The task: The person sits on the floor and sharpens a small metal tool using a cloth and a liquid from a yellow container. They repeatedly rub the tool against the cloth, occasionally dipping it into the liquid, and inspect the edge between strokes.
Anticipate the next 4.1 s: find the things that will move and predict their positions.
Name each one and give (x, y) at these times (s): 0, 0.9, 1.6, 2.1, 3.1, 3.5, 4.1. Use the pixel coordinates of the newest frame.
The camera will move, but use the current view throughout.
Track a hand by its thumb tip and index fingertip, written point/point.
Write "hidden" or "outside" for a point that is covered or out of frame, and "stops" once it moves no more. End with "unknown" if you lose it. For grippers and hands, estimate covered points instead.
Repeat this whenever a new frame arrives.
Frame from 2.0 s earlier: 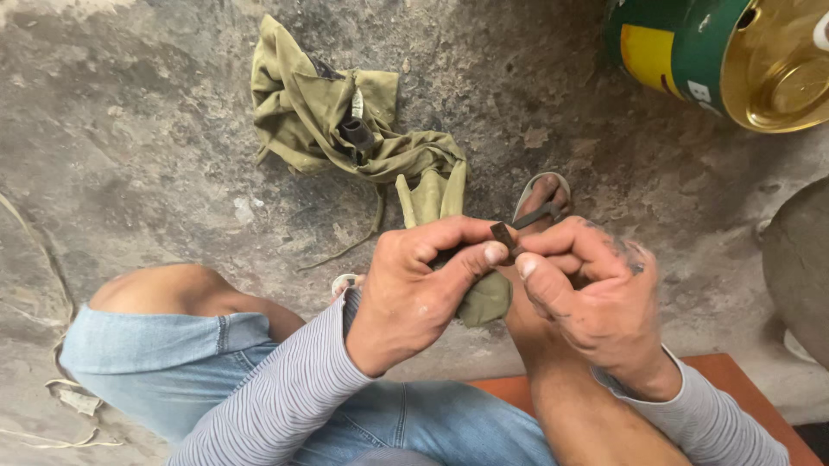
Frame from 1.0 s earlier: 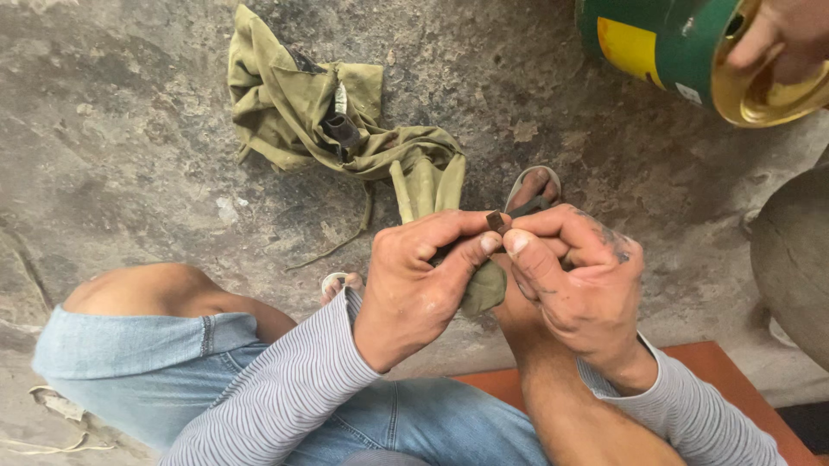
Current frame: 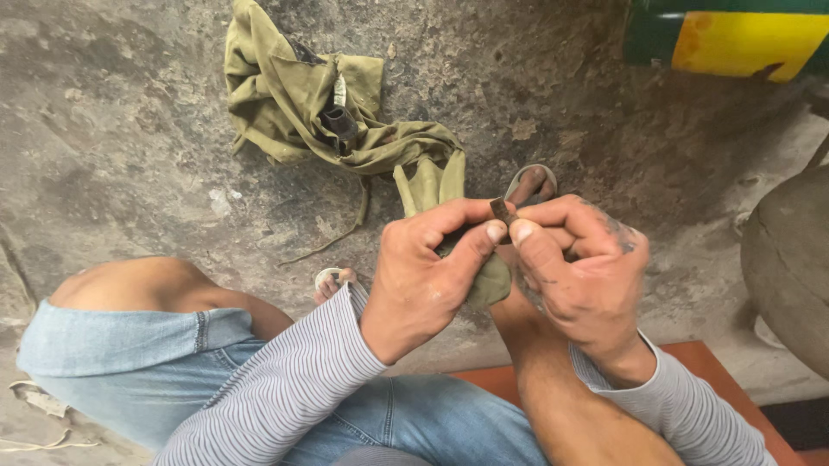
olive green cloth: (382, 149) (374, 151) (377, 149) (373, 147) (373, 155) (390, 150) (408, 173)
left hand: (495, 233)/(500, 215) (494, 226)/(495, 205) (491, 226)/(492, 209) (497, 225)/(501, 205) (486, 224)/(488, 209) (493, 228)/(495, 209) (502, 225)/(497, 235)
right hand: (522, 222)/(515, 225) (514, 215)/(512, 224) (516, 217)/(514, 226) (523, 212)/(519, 227) (507, 213)/(507, 222) (505, 207)/(503, 222) (572, 275)/(559, 259)

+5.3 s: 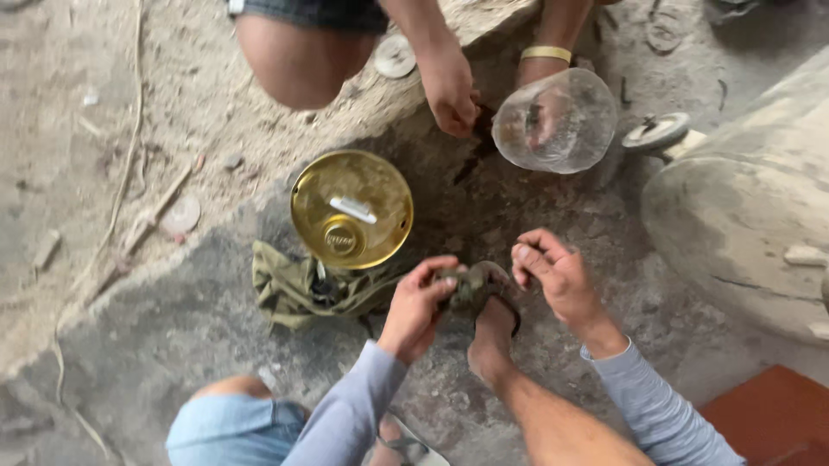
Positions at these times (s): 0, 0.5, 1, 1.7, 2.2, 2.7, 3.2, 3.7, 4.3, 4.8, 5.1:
olive green cloth: (356, 291) (342, 288) (372, 304) (353, 298) (345, 301) (339, 307) (339, 301) (355, 298) (325, 312) (335, 311) (348, 308)
small flat metal tool: hidden hidden hidden (468, 285) (461, 286) (441, 290) (437, 284) hidden hidden hidden hidden
small dark piece of sandpaper: hidden (512, 225) hidden hidden hidden (453, 279) (451, 274) hidden hidden hidden (459, 165)
left hand: (450, 283)/(454, 262) (454, 250)/(443, 228) (457, 300)/(463, 262) (464, 284)/(462, 286) (453, 288)/(456, 288) (427, 297)/(437, 286) (428, 293)/(439, 282) (438, 304)/(447, 299) (441, 303)/(447, 297) (447, 308)/(451, 302) (435, 302)/(443, 289)
right hand: (522, 248)/(516, 251) (520, 238)/(516, 229) (492, 282)/(488, 269) (479, 289)/(475, 285) (476, 287)/(473, 280) (461, 284)/(456, 279) (458, 276)/(454, 273) (439, 174)/(438, 172) (429, 166)/(436, 163) (439, 153)/(443, 152) (474, 170)/(473, 164)

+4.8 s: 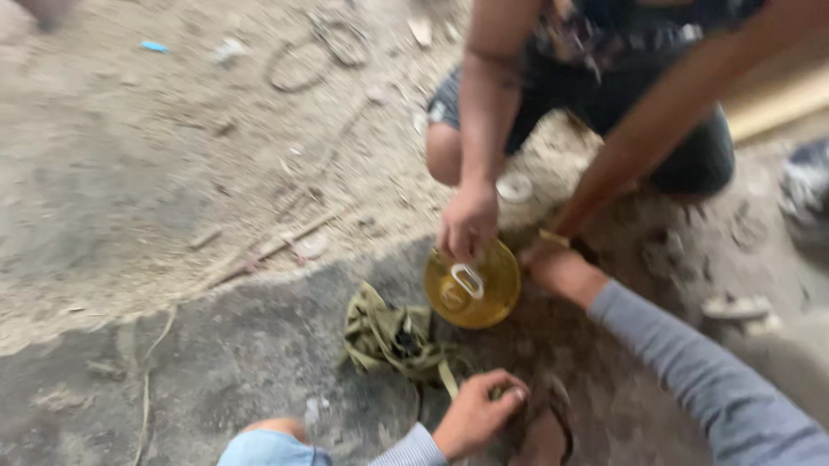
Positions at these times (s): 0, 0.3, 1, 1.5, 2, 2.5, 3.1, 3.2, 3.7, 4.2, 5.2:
olive green cloth: (417, 362) (436, 362) (446, 343) (441, 335) stops
small flat metal tool: hidden hidden (529, 380) (524, 380) (519, 372) (515, 369) (514, 374) stops
small dark piece of sandpaper: hidden (562, 279) hidden hidden (533, 384) (529, 391) (527, 392) (526, 389) (525, 387) (523, 383) (528, 390)
left hand: (520, 396)/(522, 394) (516, 385)/(523, 377) (525, 383)/(523, 386) (523, 394)/(524, 394) (517, 386)/(524, 376) (513, 379)/(519, 371) stops
right hand: (532, 266)/(534, 266) (575, 286)/(573, 282) (533, 395)/(535, 387) (536, 398)/(528, 385) (544, 387)/(538, 376) (538, 400)/(540, 392) (534, 399)/(537, 394) (534, 395)/(535, 389) (531, 390)/(534, 389) stops

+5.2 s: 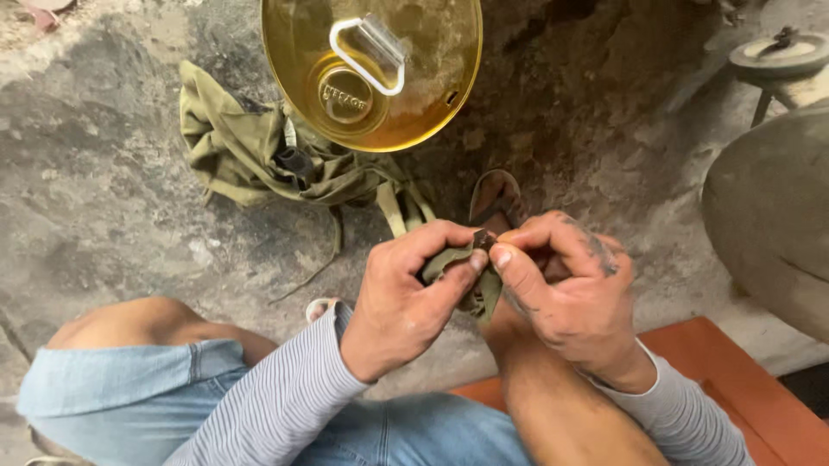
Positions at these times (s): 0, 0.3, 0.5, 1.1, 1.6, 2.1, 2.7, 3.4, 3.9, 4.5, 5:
olive green cloth: (339, 179) (333, 169) (332, 171) (323, 172) (309, 181) (311, 178) (315, 178) (321, 182) stops
small flat metal tool: (483, 241) (485, 233) (482, 236) (469, 233) (472, 248) (477, 254) (479, 262) (480, 265) (478, 264) (488, 265) (478, 251)
left hand: (480, 251)/(485, 231) (476, 257)/(486, 242) (477, 256)/(486, 243) (469, 249)/(477, 233) (467, 268)/(474, 256) (460, 266)/(472, 253) (460, 269)/(473, 262) (463, 270)/(472, 265) (465, 275)/(469, 261) (484, 285)/(482, 266) (458, 265)/(458, 254)
right hand: (503, 247)/(512, 244) (515, 267)/(521, 263) (507, 262)/(517, 260) (520, 246)/(532, 245) (520, 258)/(516, 242) (513, 247)/(508, 241) (506, 253)/(501, 258) (502, 253)/(499, 259) (505, 250)/(505, 247) (502, 249)/(501, 243) (542, 226)/(537, 208)

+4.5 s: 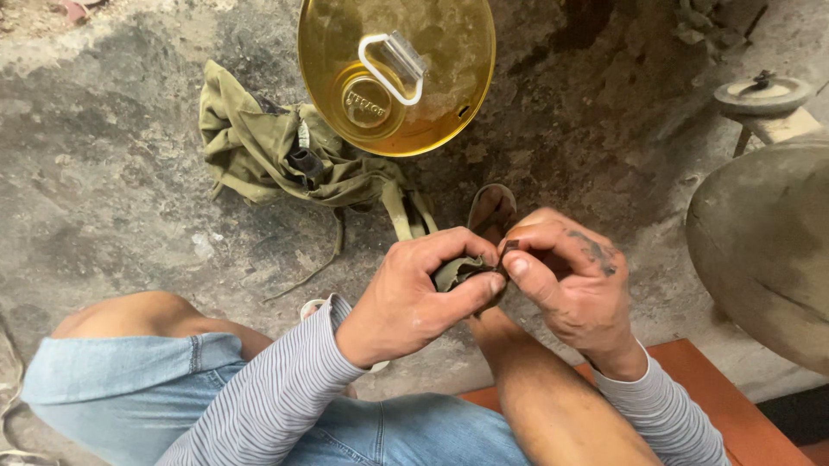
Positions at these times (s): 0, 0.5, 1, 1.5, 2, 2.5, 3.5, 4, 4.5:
small flat metal tool: (499, 268) (489, 254) (480, 241) (476, 237) (475, 240) (482, 240) stops
small dark piece of sandpaper: (510, 246) (502, 242) (495, 239) (490, 241) hidden hidden hidden hidden hidden
left hand: (495, 286)/(492, 269) (470, 267)/(469, 257) (463, 266)/(478, 235) (459, 256)/(472, 233) (458, 263)/(476, 241) (463, 265)/(480, 241) (464, 273)/(479, 239) stops
right hand: (511, 254)/(510, 249) (551, 234)/(546, 217) (503, 248)/(509, 232) (497, 249)/(501, 237) (498, 248)/(502, 236) (503, 251)/(503, 238) (499, 252)/(499, 242) (494, 261)/(491, 253) (497, 259)/(501, 251)

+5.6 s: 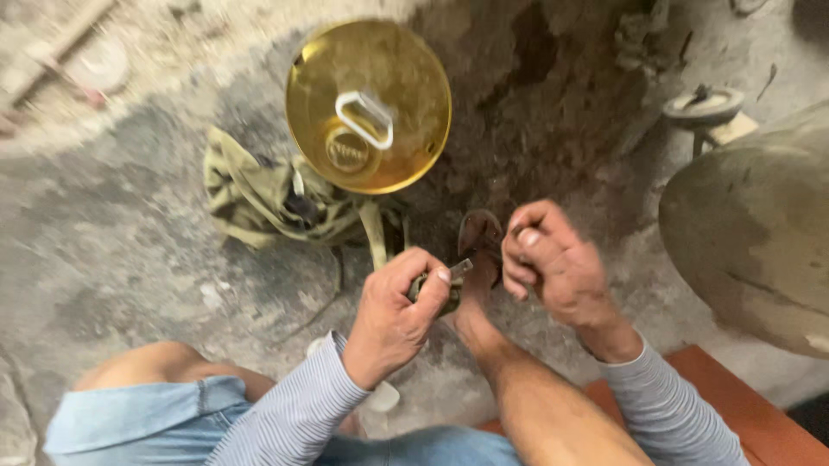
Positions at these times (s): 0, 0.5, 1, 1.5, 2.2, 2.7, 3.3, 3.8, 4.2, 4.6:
olive green cloth: (330, 220) (340, 252) (349, 262) (352, 223) (336, 223) (341, 212) (335, 213) (330, 217) (323, 212) (324, 212)
small flat metal tool: (460, 269) (453, 263) (473, 255) (498, 244) (479, 246) (481, 251) (487, 253) stops
small dark piece of sandpaper: hidden hidden hidden (501, 242) (486, 245) (479, 242) (486, 249) (482, 255) (493, 251) (494, 260)
left hand: (444, 274)/(438, 281) (442, 275)/(448, 281) (459, 278)/(459, 271) (474, 260)/(475, 238) (475, 274)/(472, 253) (466, 272)/(465, 255) (476, 283)/(474, 262) (478, 284)/(474, 267) (477, 299)/(478, 269) (476, 309)/(476, 282)
right hand: (525, 235)/(517, 234) (530, 230)/(513, 230) (557, 245)/(538, 224) (511, 264)/(492, 242) (489, 271)/(485, 251) (490, 284)/(489, 261) (505, 284)/(494, 261) (503, 287)/(491, 262) (510, 284)/(496, 262) (516, 289)/(497, 260)

